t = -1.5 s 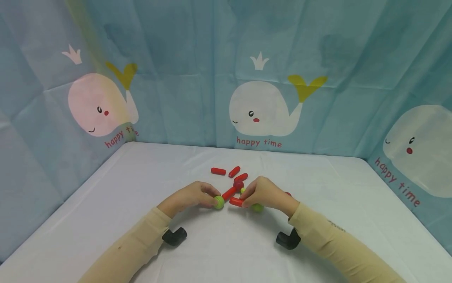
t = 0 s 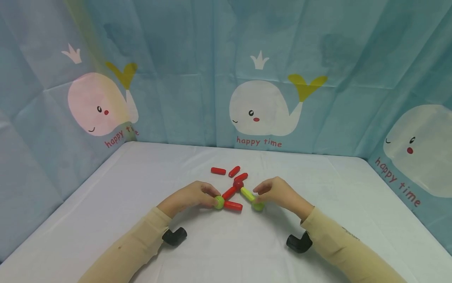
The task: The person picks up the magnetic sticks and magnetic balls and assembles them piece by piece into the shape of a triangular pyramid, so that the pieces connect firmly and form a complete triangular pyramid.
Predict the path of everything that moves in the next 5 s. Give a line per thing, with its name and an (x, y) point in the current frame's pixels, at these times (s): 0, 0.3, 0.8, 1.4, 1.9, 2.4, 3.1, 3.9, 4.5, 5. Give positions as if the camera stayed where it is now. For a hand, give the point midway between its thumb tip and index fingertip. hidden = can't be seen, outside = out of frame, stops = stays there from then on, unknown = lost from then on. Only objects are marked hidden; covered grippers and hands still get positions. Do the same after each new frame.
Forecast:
left hand: (215, 202) (216, 204) (217, 205) (218, 204) (218, 205) (214, 197) (209, 167) (212, 168) (211, 175) (212, 179)
right hand: (249, 199) (252, 205) (248, 209) stops

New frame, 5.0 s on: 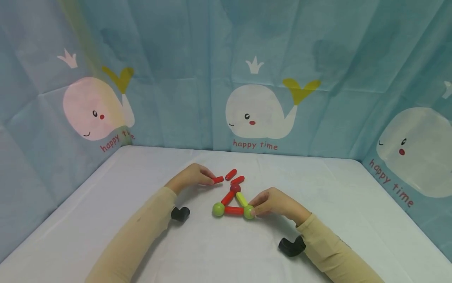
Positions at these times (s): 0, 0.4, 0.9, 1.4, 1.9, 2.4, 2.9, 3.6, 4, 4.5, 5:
red magnetic stick: (218, 180) (219, 182) (222, 187) (226, 189) (230, 194) (231, 197) stops
left hand: (209, 183) (210, 186) (214, 189) (218, 193) (224, 196) (225, 201) (224, 201) (224, 201) (224, 201) (215, 203) (214, 208)

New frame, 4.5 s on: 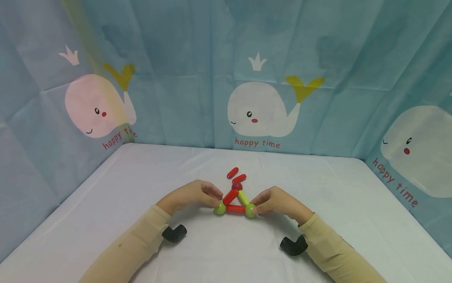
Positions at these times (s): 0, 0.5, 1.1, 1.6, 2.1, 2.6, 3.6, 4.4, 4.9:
right hand: (247, 210) (247, 210) (247, 203) (244, 176) (240, 172) (237, 177) (237, 180) (241, 185) (243, 185)

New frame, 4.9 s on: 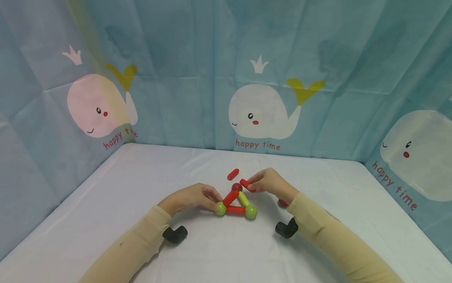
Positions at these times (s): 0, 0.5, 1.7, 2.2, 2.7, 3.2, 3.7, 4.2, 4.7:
red magnetic ball: (237, 187) (237, 187) (237, 187) (237, 187) (237, 187) (237, 187) (235, 187) (230, 189) (226, 189)
red magnetic stick: (247, 186) (245, 192) (245, 197) (245, 197) (244, 197) (243, 197) (243, 198) (245, 195) (243, 193)
left hand: (216, 207) (215, 206) (215, 207) (224, 200) (226, 200) (225, 200) (217, 206) (215, 201) (218, 173)
right hand: (244, 187) (242, 193) (241, 198) (241, 199) (240, 199) (239, 200) (245, 209) (248, 204) (247, 201)

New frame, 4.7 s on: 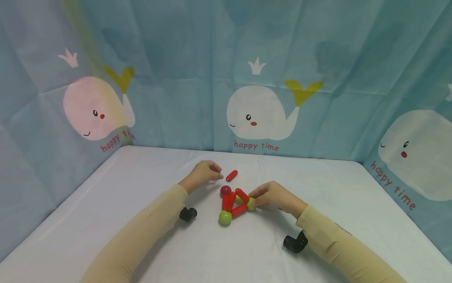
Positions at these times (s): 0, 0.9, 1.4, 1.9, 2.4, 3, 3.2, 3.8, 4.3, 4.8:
green magnetic ball: (225, 218) (225, 218) (227, 218) (230, 220) (233, 222) (235, 223) (236, 223) (242, 218) (246, 218) (247, 219)
green magnetic ball: (251, 204) (252, 205) (251, 202) (252, 200) (250, 199) (249, 198) (249, 197) (247, 191) hidden hidden
red magnetic ball: (225, 191) (226, 191) (224, 191) (223, 193) (220, 196) (219, 200) (219, 200) (218, 202) (218, 204) (219, 205)
red magnetic stick: (225, 203) (225, 203) (225, 203) (225, 205) (226, 207) (226, 209) (227, 210) (230, 209) (232, 211) (233, 211)
yellow-green magnetic stick: (239, 198) (239, 198) (239, 197) (239, 197) (230, 197) (230, 198) stops
red magnetic stick: (230, 202) (231, 202) (232, 202) (233, 203) (235, 204) (236, 205) (236, 205) (240, 202) stops
red magnetic stick: (232, 176) (230, 176) (224, 176) (222, 180) (224, 185) (228, 189) (228, 191) (229, 191) stops
left hand: (217, 175) (224, 179) (218, 179) (216, 183) (218, 188) (222, 192) (222, 193) (223, 195) (227, 193) (229, 194)
right hand: (246, 203) (247, 203) (246, 201) (246, 200) (245, 197) (244, 196) (244, 195) (242, 190) (237, 196) (237, 194)

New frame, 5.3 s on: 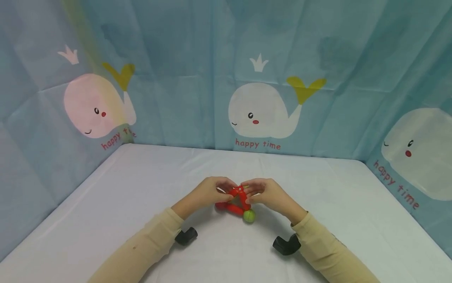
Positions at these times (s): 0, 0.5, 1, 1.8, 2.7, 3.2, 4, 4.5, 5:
green magnetic ball: (249, 216) (249, 216) (249, 216) (249, 215) (249, 214) (252, 206) (253, 203) stops
green magnetic ball: hidden hidden hidden hidden (243, 187) (240, 181) stops
red magnetic stick: (234, 210) (234, 210) (235, 209) (234, 209) (234, 209) (237, 203) stops
red magnetic stick: (244, 201) (244, 201) (244, 201) (244, 200) (245, 200) (246, 194) stops
left hand: (231, 194) (230, 193) (231, 192) (230, 193) (216, 202) stops
right hand: (239, 194) (240, 194) (240, 193) (240, 193) (246, 210) (250, 205) (271, 189) (281, 196) (277, 198)

